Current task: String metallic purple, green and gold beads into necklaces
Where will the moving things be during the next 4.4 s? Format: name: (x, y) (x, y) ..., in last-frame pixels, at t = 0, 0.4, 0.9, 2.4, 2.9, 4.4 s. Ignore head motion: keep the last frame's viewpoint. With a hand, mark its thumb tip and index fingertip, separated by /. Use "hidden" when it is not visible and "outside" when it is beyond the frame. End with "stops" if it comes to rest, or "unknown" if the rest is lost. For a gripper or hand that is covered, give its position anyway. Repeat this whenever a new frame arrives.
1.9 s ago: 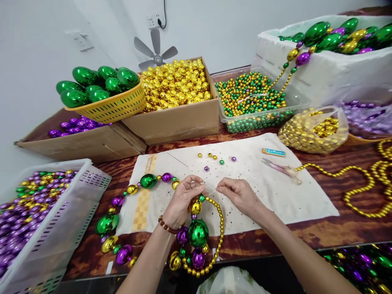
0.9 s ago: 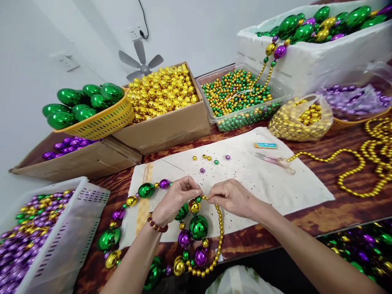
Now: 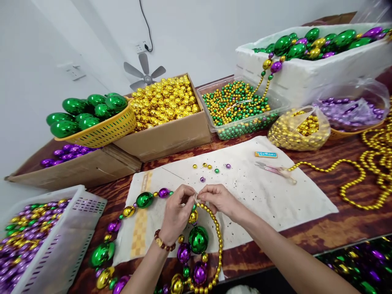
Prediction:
large purple, green and gold bead necklace: (175, 243) (173, 241) (169, 246) (166, 245) (166, 247) (166, 249)
left hand: (196, 197)/(196, 199) (194, 197)/(195, 199) (188, 195)/(186, 196) (190, 200)/(187, 201) (189, 200)/(184, 200) (191, 196)/(187, 199)
right hand: (199, 196)/(198, 200) (199, 197)/(197, 199) (217, 203)/(217, 207) (199, 202)/(197, 210) (193, 200)/(190, 202) (204, 190)/(204, 194)

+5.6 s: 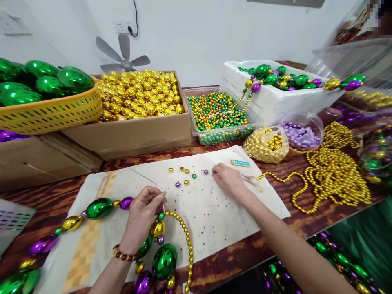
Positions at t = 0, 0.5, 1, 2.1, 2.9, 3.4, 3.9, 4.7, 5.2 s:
large purple, green and gold bead necklace: (135, 253) (129, 266) (125, 276) (123, 278) (128, 275) (125, 281) (125, 281) (130, 258) (131, 276)
pink thread snips: (250, 180) (243, 173) (183, 210) (174, 216) (212, 196) (223, 194) (233, 192) (237, 192) (237, 192)
blue and yellow lighter: (240, 163) (240, 163) (240, 163) (240, 163) (240, 163) (240, 163) (240, 163) (235, 164) (194, 199)
left hand: (167, 195)/(161, 197) (170, 194)/(164, 198) (168, 196)/(165, 200) (165, 198)/(161, 201) (169, 195)/(164, 199) outside outside (169, 220)/(165, 217) (166, 239)/(167, 223)
right hand: (216, 175)/(215, 175) (242, 173)/(241, 174) (189, 208)/(186, 212) (175, 220)/(166, 220) (213, 199)/(210, 196) unknown

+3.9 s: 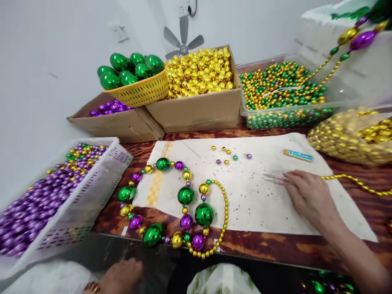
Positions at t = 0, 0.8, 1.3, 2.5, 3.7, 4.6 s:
large purple, green and gold bead necklace: (179, 208) (181, 196) (184, 203) (180, 200) (178, 201) (169, 219)
blue and yellow lighter: (298, 155) (290, 150) (235, 170) (216, 179) hidden (302, 165)
left hand: (144, 272)/(146, 270) (209, 184)/(206, 180) (207, 194)/(208, 183) (202, 194)/(203, 182) (201, 193)/(201, 181) (218, 194)/(221, 183)
right hand: (287, 181)/(283, 175) (298, 150)/(294, 150) (238, 172)/(231, 171) (213, 175)/(221, 184) unknown

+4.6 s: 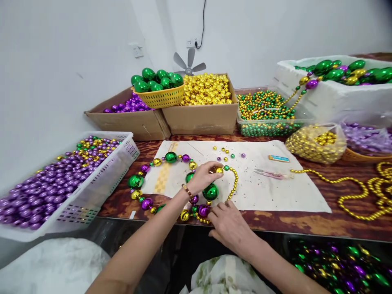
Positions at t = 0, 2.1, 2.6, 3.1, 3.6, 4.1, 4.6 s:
large purple, green and gold bead necklace: (187, 188) (363, 64) (343, 196) (351, 217) (334, 227) (327, 231) outside
left hand: (223, 173)/(224, 167) (237, 188)/(235, 177) (216, 190)/(215, 182) (227, 188)/(224, 180) (230, 186)/(228, 180) (246, 183)/(241, 176) (337, 221)/(318, 207)

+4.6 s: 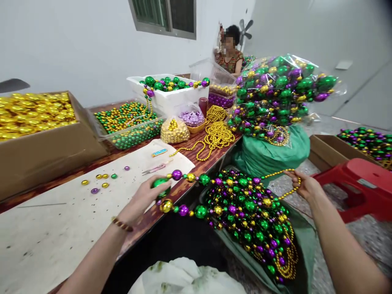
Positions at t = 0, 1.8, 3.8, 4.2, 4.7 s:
large purple, green and gold bead necklace: (224, 194) (228, 202) hidden hidden hidden
left hand: (171, 182)/(170, 179) (192, 219)/(201, 214) unknown
right hand: (294, 168)/(290, 171) (226, 180)/(227, 181) (175, 168)/(177, 171) (144, 187)/(142, 185) (164, 192)/(162, 197)

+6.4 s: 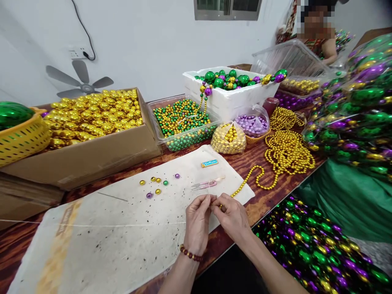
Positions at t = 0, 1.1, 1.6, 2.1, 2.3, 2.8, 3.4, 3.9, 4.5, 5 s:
long white thread: (116, 225) (147, 209) (143, 214) (138, 214) (137, 216) (138, 214) (135, 216) (136, 217) (132, 218) (136, 218)
left hand: (211, 198)/(213, 198) (234, 198)/(236, 200) (228, 195)/(228, 194) (220, 192)/(221, 196) (220, 193)/(222, 197) (220, 196)/(221, 201) (218, 197)/(219, 201) (221, 200)/(225, 203) (218, 198)/(219, 203) (221, 202)/(222, 209)
right hand: (215, 204)/(212, 210) (244, 198)/(238, 197) (229, 197)/(221, 189) (225, 196)/(223, 192) (226, 195)/(220, 196) (226, 194)/(224, 199) (226, 196)/(220, 198) (224, 197)/(222, 199) (220, 200)/(220, 201) (235, 186)/(233, 191)

